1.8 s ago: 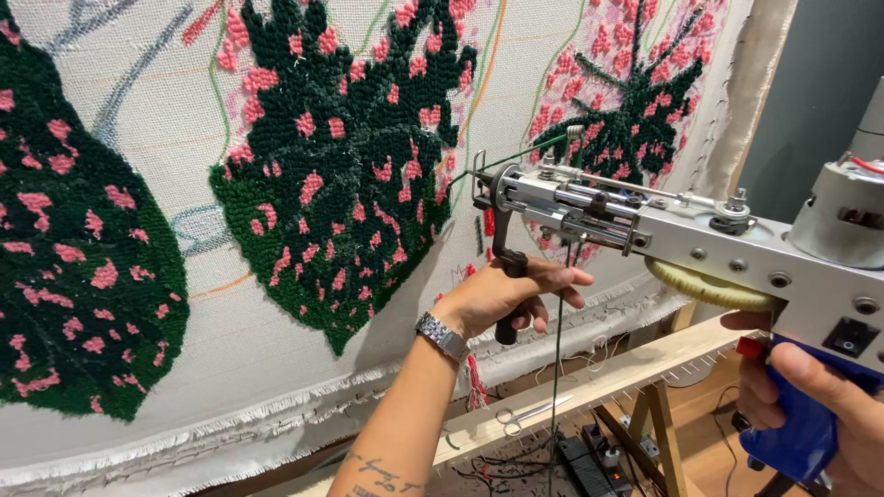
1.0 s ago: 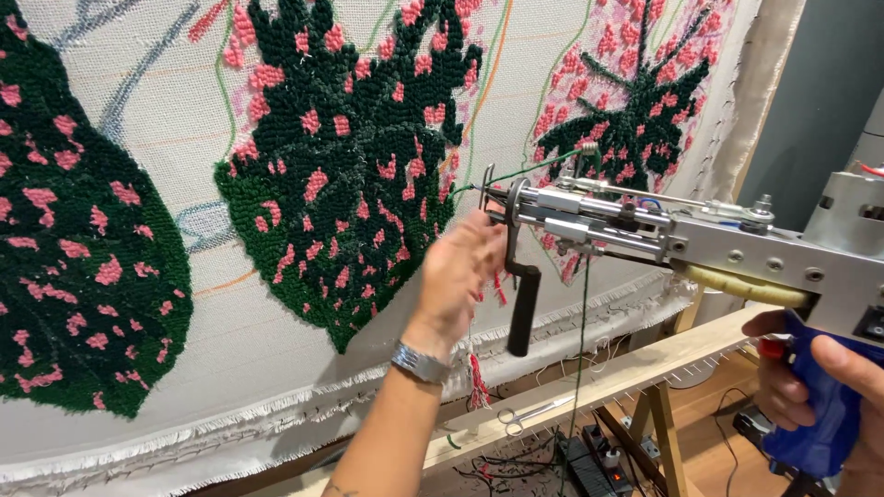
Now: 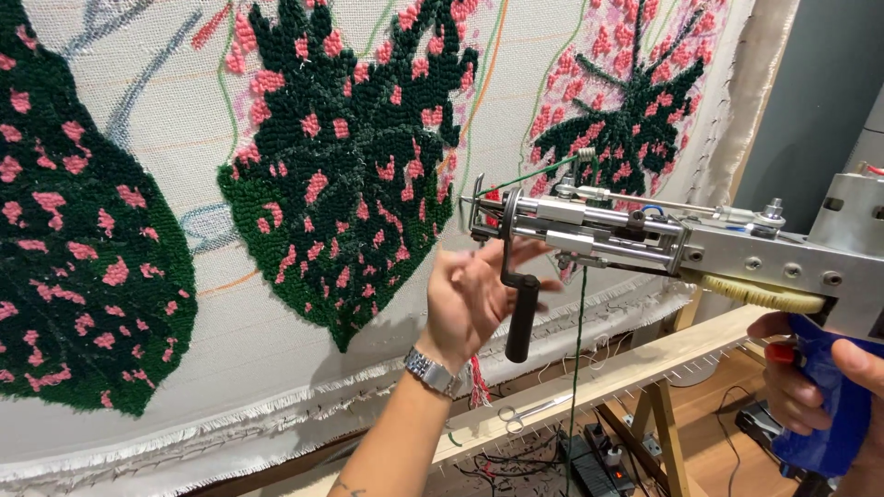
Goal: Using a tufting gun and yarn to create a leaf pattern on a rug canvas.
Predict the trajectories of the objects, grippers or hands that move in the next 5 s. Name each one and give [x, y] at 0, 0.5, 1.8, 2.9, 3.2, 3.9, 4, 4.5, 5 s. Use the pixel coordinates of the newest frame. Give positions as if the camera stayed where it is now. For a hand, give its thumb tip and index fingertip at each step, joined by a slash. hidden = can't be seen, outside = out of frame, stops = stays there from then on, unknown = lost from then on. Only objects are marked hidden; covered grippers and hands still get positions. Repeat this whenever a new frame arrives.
silver and blue tufting gun: [773, 265] [759, 270] [766, 272] [729, 281] [722, 281] [715, 275] [702, 270] [679, 277] [643, 271]
green yarn strand: [581, 304] [565, 323] [584, 311] [561, 313] [554, 317] [557, 313] [551, 310] [544, 313] [526, 310]
left hand: [472, 247]/[536, 232] [568, 282]/[579, 277] [579, 333]/[598, 347] [569, 319]/[575, 307] [565, 319]/[569, 304] [559, 314]/[569, 306] [555, 304]/[562, 301] [556, 298]/[553, 303] [534, 282]/[529, 290]
right hand: [844, 346]/[754, 334] [824, 348]/[739, 339] [828, 341]/[741, 347] [795, 357]/[729, 342] [781, 362]/[716, 350] [777, 353]/[715, 339] [769, 351]/[713, 341] [736, 355]/[709, 346] [690, 352]/[679, 361]

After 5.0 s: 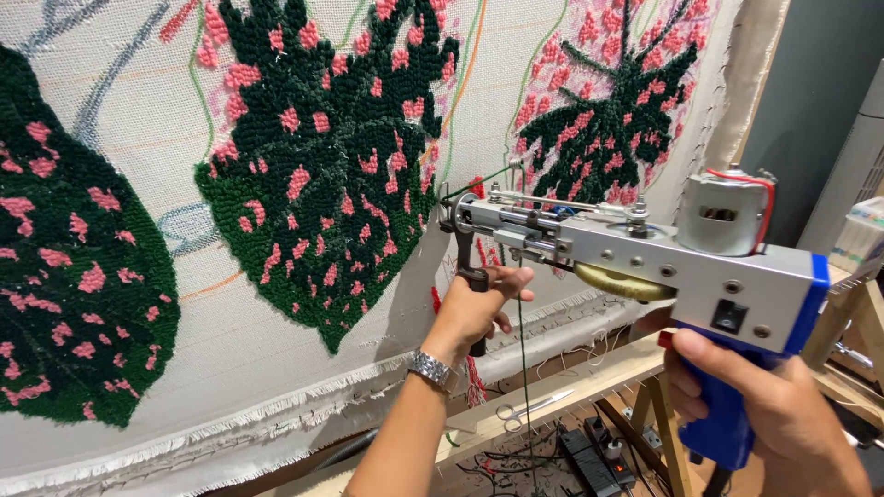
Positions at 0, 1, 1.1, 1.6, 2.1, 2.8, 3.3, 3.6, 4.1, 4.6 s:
silver and blue tufting gun: [638, 258] [602, 251] [602, 250] [608, 240] [639, 235] [753, 231] [777, 214] [763, 222] [729, 260] [694, 278]
green yarn strand: [521, 301] [549, 289] [542, 289] [592, 288] [594, 281] [634, 274] [656, 255] [632, 261] [593, 297] [572, 337]
left hand: [528, 273]/[524, 280] [507, 253]/[513, 252] [508, 247]/[509, 252] [513, 234]/[514, 238] [518, 245]/[530, 234] [558, 262]/[566, 246] [421, 165]/[419, 157] [426, 185]/[434, 187] [548, 316]/[574, 275] [518, 329]/[548, 293]
right hand: [687, 340]/[676, 348] [635, 327]/[630, 327] [633, 325]/[631, 325] [638, 315]/[630, 313] [685, 325]/[663, 308] [820, 337]/[750, 309] [843, 325]/[762, 297] [835, 323]/[755, 305] [795, 334]/[713, 330] [769, 347]/[714, 349]

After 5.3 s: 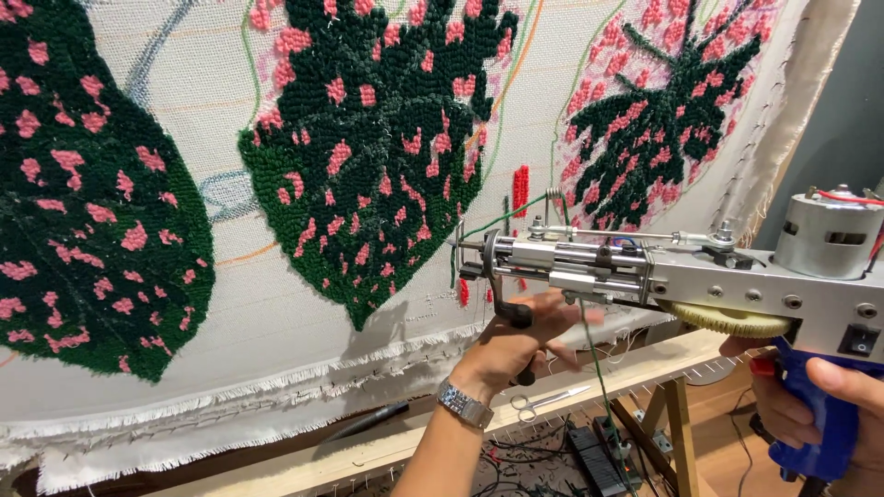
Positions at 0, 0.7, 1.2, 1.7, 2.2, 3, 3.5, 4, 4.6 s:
silver and blue tufting gun: [732, 287] [724, 245] [603, 198] [568, 182] [577, 194] [594, 222] [649, 239] [694, 249] [755, 244]
green yarn strand: [588, 334] [550, 320] [497, 322] [452, 328] [444, 338] [437, 322] [451, 323] [492, 329] [565, 290]
left hand: [572, 310]/[562, 317] [545, 299]/[573, 309] [435, 274]/[462, 285] [408, 264]/[438, 276] [412, 267]/[443, 280] [429, 271]/[454, 284] [462, 278]/[482, 270] [506, 299]/[519, 311] [527, 289]/[526, 289]
right hand: [815, 363]/[736, 354] [864, 324]/[736, 316] [635, 414]/[680, 440] unknown

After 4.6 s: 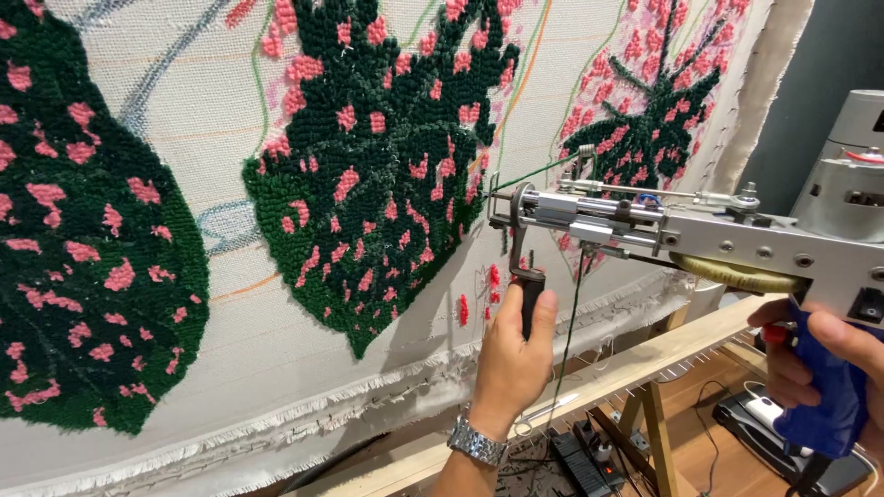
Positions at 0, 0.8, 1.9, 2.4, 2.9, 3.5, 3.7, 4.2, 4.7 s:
silver and blue tufting gun: [746, 247] [716, 234] [730, 246] [708, 235] [649, 227] [651, 214] [657, 206] [669, 197] [760, 235]
green yarn strand: [576, 297] [550, 284] [561, 285] [547, 278] [530, 270] [539, 271] [582, 260] [589, 252] [602, 268]
left hand: [557, 297]/[548, 298] [521, 285]/[528, 273] [529, 290]/[536, 269] [519, 283]/[528, 269] [491, 259]/[505, 250] [488, 246]/[502, 245] [486, 239]/[500, 237] [493, 234]/[507, 230] [593, 273]/[603, 247]
right hand: [819, 318]/[762, 331] [788, 306]/[741, 318] [799, 321]/[759, 325] [778, 308]/[737, 315] [695, 301]/[678, 297] [694, 289]/[680, 296] [700, 281]/[683, 287] [726, 278]/[713, 284] [831, 335]/[771, 322]

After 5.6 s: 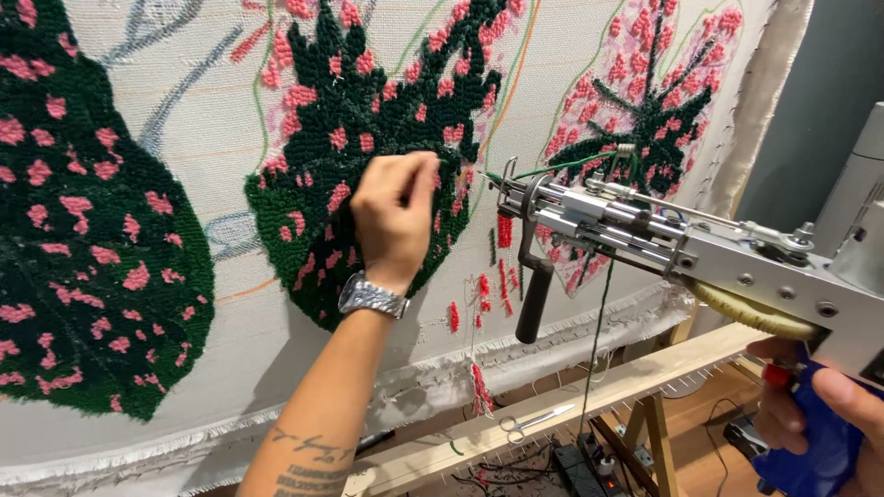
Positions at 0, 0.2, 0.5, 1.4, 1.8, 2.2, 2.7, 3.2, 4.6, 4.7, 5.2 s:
silver and blue tufting gun: [767, 280] [762, 279] [759, 280] [755, 280] [757, 284] [742, 285] [710, 301] [706, 307] [669, 281] [667, 282] [626, 262]
green yarn strand: [605, 294] [606, 293] [598, 295] [599, 297] [601, 301] [593, 302] [564, 325] [546, 336] [539, 317] [537, 317] [522, 299]
left hand: [432, 164]/[429, 157] [427, 181]/[423, 185] [454, 222]/[438, 203] [446, 219]/[440, 203] [443, 210]/[439, 209] [458, 247]/[453, 254] [554, 326]/[566, 306] [552, 322]/[560, 317] [553, 293]/[549, 308] [550, 293]/[546, 308] [533, 270]/[528, 282]
right hand: [829, 376]/[762, 366] [824, 373]/[753, 357] [823, 378]/[753, 363] [820, 375]/[752, 360] [822, 377]/[753, 363] [808, 373]/[742, 358] [772, 380]/[713, 370] [756, 385]/[707, 382] [715, 367]/[694, 368] [710, 367]/[688, 367] [658, 338]/[637, 331]

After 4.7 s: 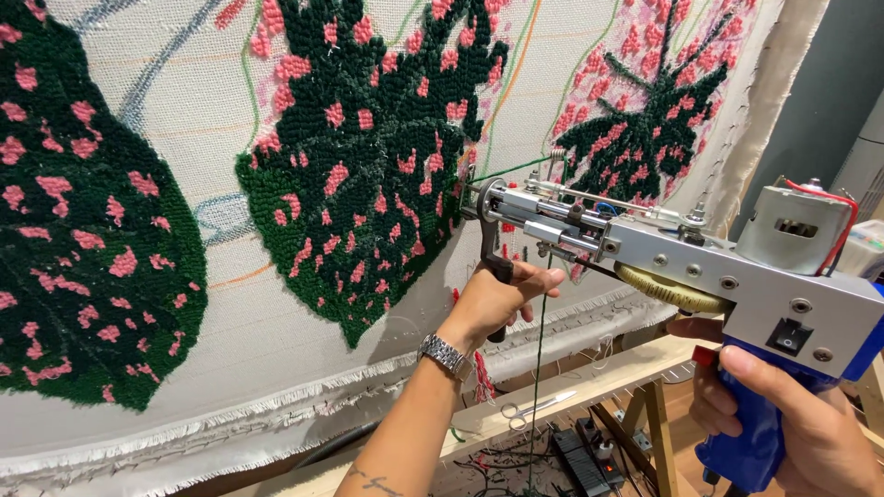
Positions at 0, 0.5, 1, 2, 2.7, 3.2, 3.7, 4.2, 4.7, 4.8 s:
silver and blue tufting gun: [684, 264] [640, 242] [604, 243] [635, 207] [751, 260] [755, 267] [747, 269] [735, 271] [701, 260] [699, 258]
green yarn strand: [544, 301] [528, 282] [519, 276] [530, 267] [583, 279] [585, 282] [581, 290] [570, 296] [556, 292] [556, 290]
left hand: [559, 275]/[553, 291] [540, 251]/[535, 264] [522, 242]/[522, 246] [509, 234]/[529, 220] [574, 270]/[595, 264] [580, 292]/[590, 297] [579, 300]/[591, 296] [562, 296]/[588, 293] [554, 290]/[571, 293] [558, 287]/[570, 292]
right hand: [728, 354]/[703, 354] [674, 323]/[650, 316] [631, 324]/[628, 311] [661, 295]/[653, 295] [805, 365]/[748, 337] [811, 367]/[746, 345] [797, 362]/[742, 356] [787, 365]/[732, 350] [756, 348]/[716, 338] [752, 344]/[710, 330]

